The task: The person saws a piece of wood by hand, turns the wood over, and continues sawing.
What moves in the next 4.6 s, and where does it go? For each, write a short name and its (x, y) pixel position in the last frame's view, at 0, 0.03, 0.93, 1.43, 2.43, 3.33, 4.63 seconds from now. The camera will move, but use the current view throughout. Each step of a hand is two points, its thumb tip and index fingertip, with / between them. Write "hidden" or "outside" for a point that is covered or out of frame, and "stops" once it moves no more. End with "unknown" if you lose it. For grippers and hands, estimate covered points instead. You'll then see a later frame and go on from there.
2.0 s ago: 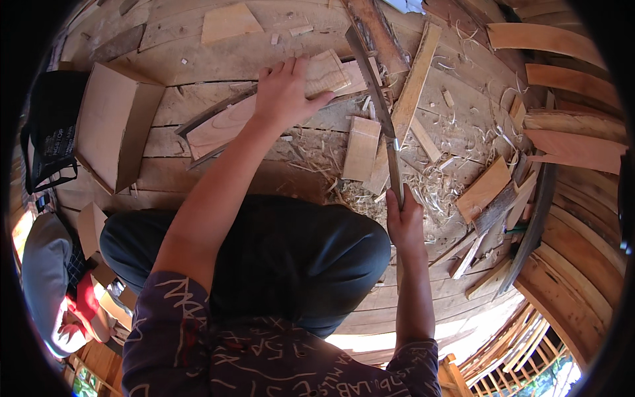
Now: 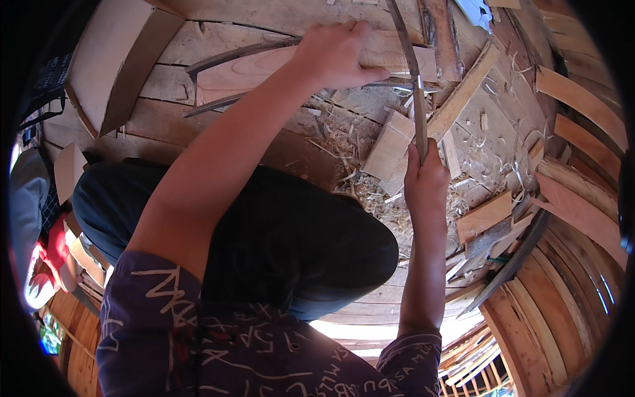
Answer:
hand saw with long wooden handle: (418, 87) (418, 87) (427, 113) (429, 108) (429, 100) (431, 104) (428, 91)
short pale wood block: (378, 50) (379, 50) (382, 42) (382, 45) (385, 55) (388, 61) (391, 56)
left hand: (379, 71)/(364, 29) (379, 72)/(364, 29) (385, 62)/(360, 26) (386, 66)/(364, 25) (384, 76)/(372, 30) (387, 79)/(371, 32) (393, 70)/(361, 30)
right hand: (412, 147)/(419, 144) (411, 146)/(418, 144) (414, 166)/(420, 164) (420, 168)/(425, 167) (418, 166)/(424, 162) (418, 174)/(425, 168) (418, 159)/(421, 161)

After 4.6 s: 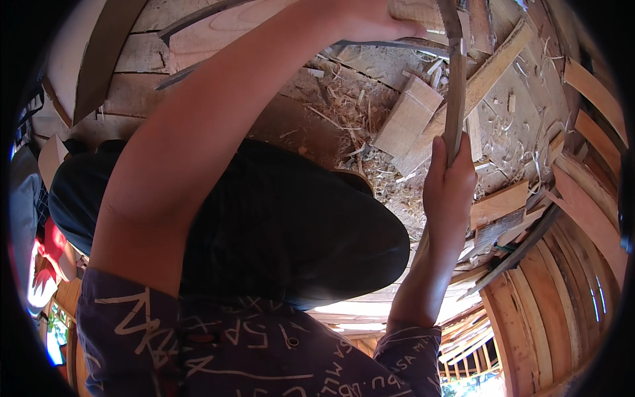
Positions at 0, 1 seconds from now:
hand saw with long wooden handle: (457, 58) (467, 105)
right hand: (440, 137)/(443, 139) (438, 175)/(444, 173)

